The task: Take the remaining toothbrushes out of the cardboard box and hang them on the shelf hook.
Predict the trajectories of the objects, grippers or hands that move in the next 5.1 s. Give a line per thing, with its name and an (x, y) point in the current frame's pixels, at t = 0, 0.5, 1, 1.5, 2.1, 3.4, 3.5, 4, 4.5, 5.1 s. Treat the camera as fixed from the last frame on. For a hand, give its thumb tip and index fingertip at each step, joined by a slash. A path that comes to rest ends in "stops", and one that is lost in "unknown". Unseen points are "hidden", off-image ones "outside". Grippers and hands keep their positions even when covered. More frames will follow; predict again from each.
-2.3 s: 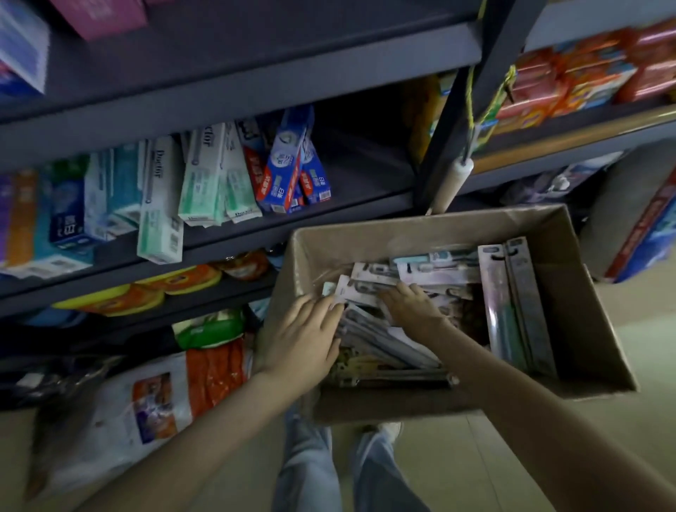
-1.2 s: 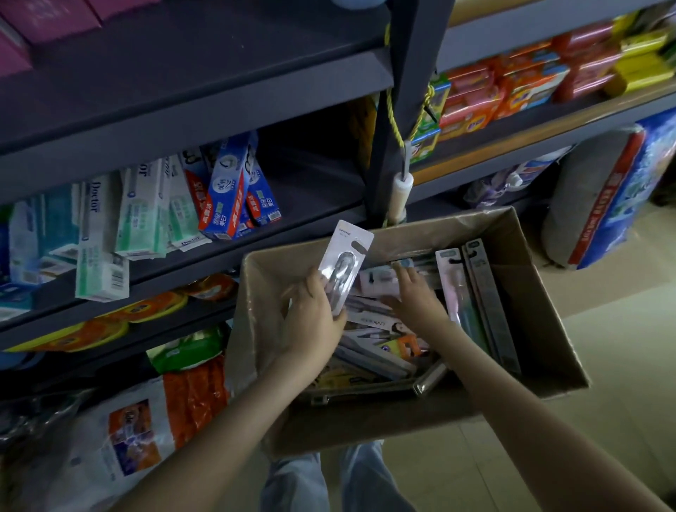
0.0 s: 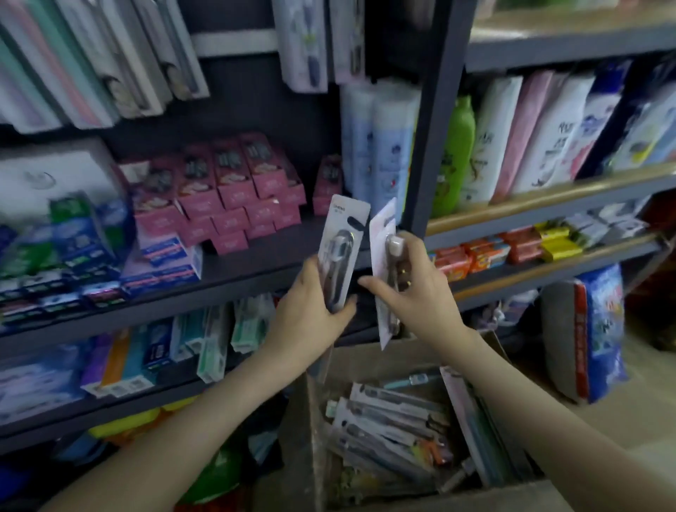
dark gray toothbrush in white pack: (339, 264) (175, 21) outside outside outside (223, 18) (214, 24) outside outside (156, 14)
brown toothbrush in pale pack: (387, 272) (297, 49) outside outside (370, 7) outside stops
left hand: (356, 293)/(326, 253) (202, 40)/outside outside (218, 0)/outside (238, 11)/outside (170, 22)/outside (101, 3)/outside outside outside (97, 53)/outside
right hand: (360, 280)/(385, 240) (242, 7)/outside outside outside outside outside outside outside outside outside

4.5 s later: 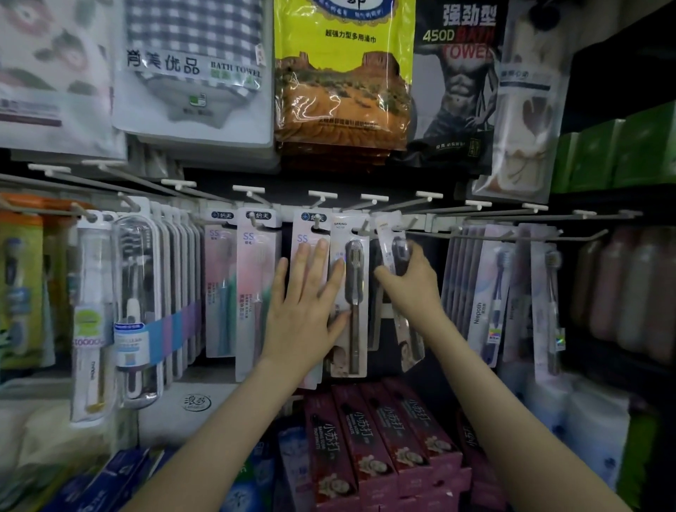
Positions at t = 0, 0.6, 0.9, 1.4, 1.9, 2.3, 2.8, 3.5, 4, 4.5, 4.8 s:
dark gray toothbrush in white pack: (401, 290) (378, 306) (378, 306) (378, 306) (378, 306) (378, 306) (378, 306) (378, 306) (378, 306) hidden hidden
gray toothbrush in white pack: hidden hidden hidden hidden outside outside outside (412, 308) (401, 294) (380, 313) (380, 313)
gray-green toothbrush in white pack: hidden hidden hidden hidden outside outside outside (309, 325) (316, 327) (354, 325) (408, 319)
left hand: (346, 299)/(333, 253) (349, 344)/(343, 295) outside outside outside outside outside (318, 359)/(327, 345) (322, 358)/(324, 366) (351, 363)/(344, 368) (402, 365)/(380, 319)
right hand: (376, 268)/(394, 243) (392, 302)/(427, 265) outside outside outside outside outside (407, 330)/(427, 269) (387, 301)/(421, 260) (360, 329)/(388, 274) (396, 332)/(428, 273)

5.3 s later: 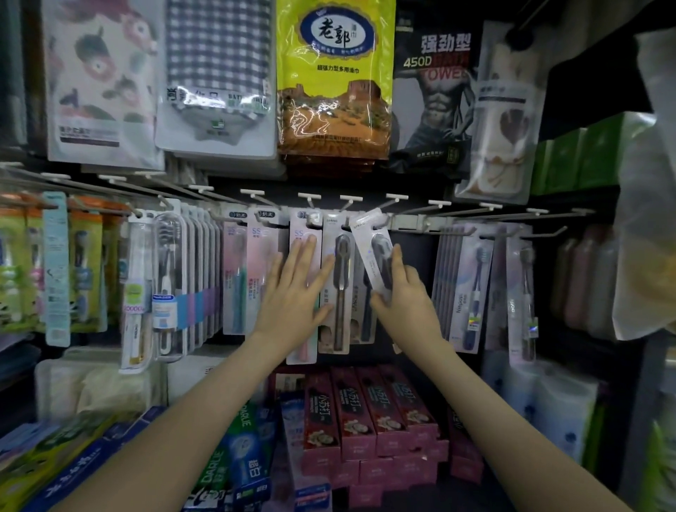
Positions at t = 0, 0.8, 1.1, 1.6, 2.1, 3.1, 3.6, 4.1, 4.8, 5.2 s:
gray-green toothbrush in white pack: (381, 272) (381, 267) (378, 268) (395, 258) (395, 266) (367, 316) stops
left hand: (329, 304)/(325, 251) (335, 302)/(324, 250) (348, 302)/(325, 251) (345, 301)/(326, 247) (349, 299)/(327, 247) outside outside outside outside outside
right hand: (373, 288)/(400, 241) (374, 285)/(400, 246) (370, 289)/(392, 244) (394, 281)/(409, 236) (389, 288)/(408, 245) outside outside outside outside outside

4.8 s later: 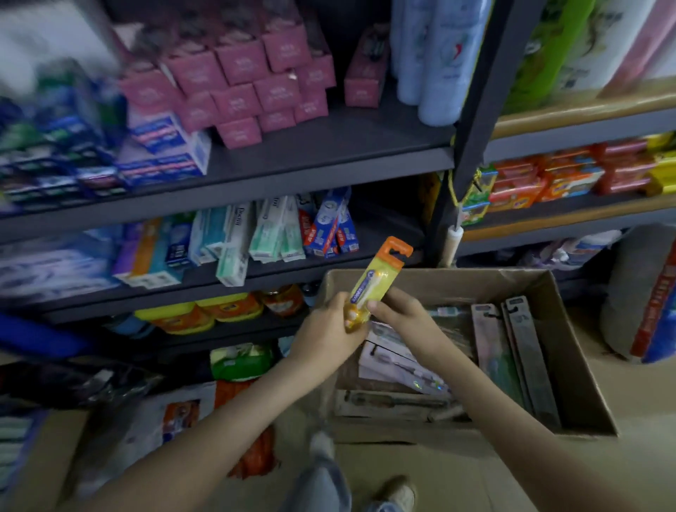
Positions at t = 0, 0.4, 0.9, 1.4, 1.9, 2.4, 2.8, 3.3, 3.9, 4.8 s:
yellow children's toothbrush pack with blue back: (372, 287) (226, 266) outside outside outside outside outside outside hidden hidden
left hand: (371, 318)/(357, 295) (257, 302)/(247, 268) outside unknown
right hand: (367, 302)/(361, 294) (203, 296)/(219, 263) outside outside outside outside outside outside (273, 258)/(285, 212) (397, 378)/(383, 352)

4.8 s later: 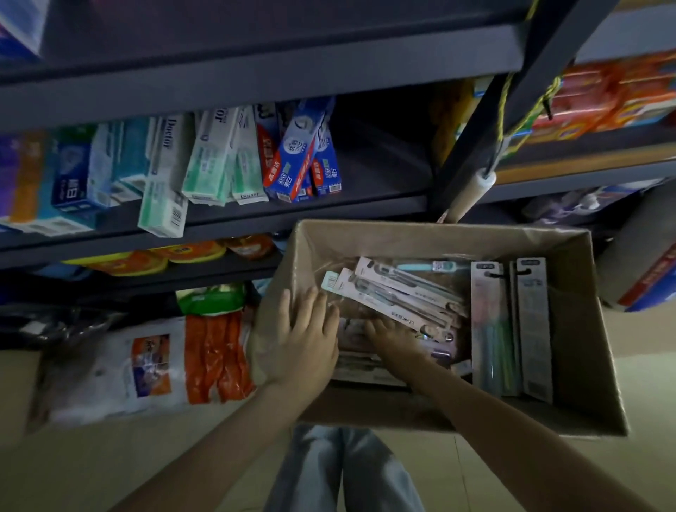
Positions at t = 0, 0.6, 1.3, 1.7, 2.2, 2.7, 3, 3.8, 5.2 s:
purple toothbrush in pink pack: (423, 344) (379, 261) (256, 291) (260, 287) hidden hidden hidden hidden hidden
brown toothbrush in pink pack: hidden hidden (355, 329) (353, 297) hidden hidden hidden hidden hidden
left hand: (329, 341)/(325, 310) (391, 312)/(357, 269) (275, 316)/(229, 277) (277, 320)/(223, 272) unknown
right hand: (380, 343)/(367, 313) (383, 275)/(382, 267) (371, 338)/(357, 308) (345, 315)/(353, 273) unknown

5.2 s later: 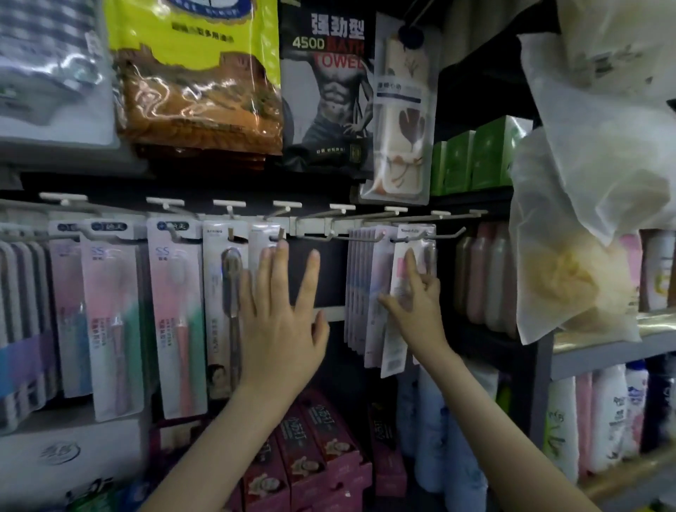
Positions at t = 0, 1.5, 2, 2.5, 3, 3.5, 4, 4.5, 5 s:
bronze toothbrush in white pack: hidden outside outside outside outside outside (77, 413) (170, 368) (161, 381)
black toothbrush in white pack: outside outside outside outside outside (381, 486) (289, 317) (281, 291) (303, 273)
left hand: (316, 306)/(306, 249) outside outside outside outside outside (97, 397)/(91, 395) (188, 358)/(189, 341) (175, 374)/(181, 353)
right hand: (381, 290)/(411, 247) outside outside outside outside outside/(375, 426) (283, 349)/(307, 295) (281, 320)/(303, 274) (318, 304)/(317, 257)

